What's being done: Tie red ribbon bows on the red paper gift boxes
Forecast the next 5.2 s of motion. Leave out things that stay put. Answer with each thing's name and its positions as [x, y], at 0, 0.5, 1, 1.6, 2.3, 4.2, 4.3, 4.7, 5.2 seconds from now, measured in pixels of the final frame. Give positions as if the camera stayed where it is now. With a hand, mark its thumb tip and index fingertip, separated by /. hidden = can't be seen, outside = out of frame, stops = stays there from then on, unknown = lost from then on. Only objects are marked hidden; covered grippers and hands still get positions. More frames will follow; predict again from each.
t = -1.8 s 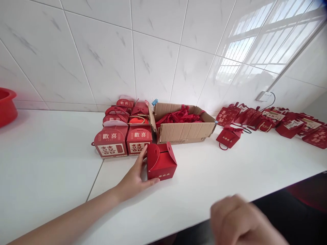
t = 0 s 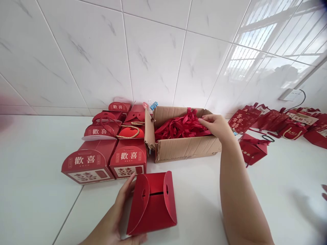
small red gift box with rounded flaps: [152, 203] [153, 203] [154, 203] [153, 203] [154, 202] [154, 210] stops
red satin ribbon: hidden [249, 93] [209, 150] [211, 155] [197, 154] hidden [201, 203] [199, 200] [195, 192]
left hand: [144, 228]/[131, 177] [144, 227]/[133, 177] [145, 229]/[134, 176] [144, 229]/[135, 177] [144, 230]/[136, 179] [141, 242]/[132, 179] stops

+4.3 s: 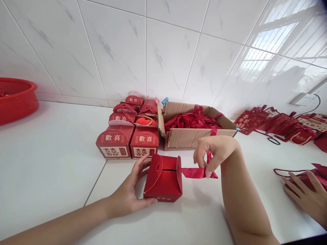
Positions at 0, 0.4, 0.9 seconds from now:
red satin ribbon: [202, 173] [202, 172] [198, 167]
right hand: [213, 182]/[206, 177] [212, 181]/[205, 176] [199, 172]/[201, 170]

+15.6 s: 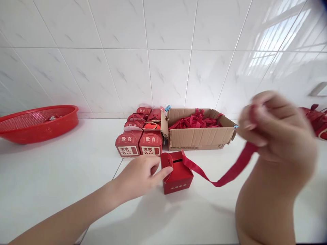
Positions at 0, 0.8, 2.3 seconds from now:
small red gift box with rounded flaps: [177, 173] [166, 176] [168, 170]
red satin ribbon: [228, 176] [179, 170] hidden
left hand: [165, 174]/[146, 180] [148, 159]/[144, 172] unknown
right hand: [233, 116]/[234, 116] [155, 157]/[152, 148] [186, 172]/[190, 164]

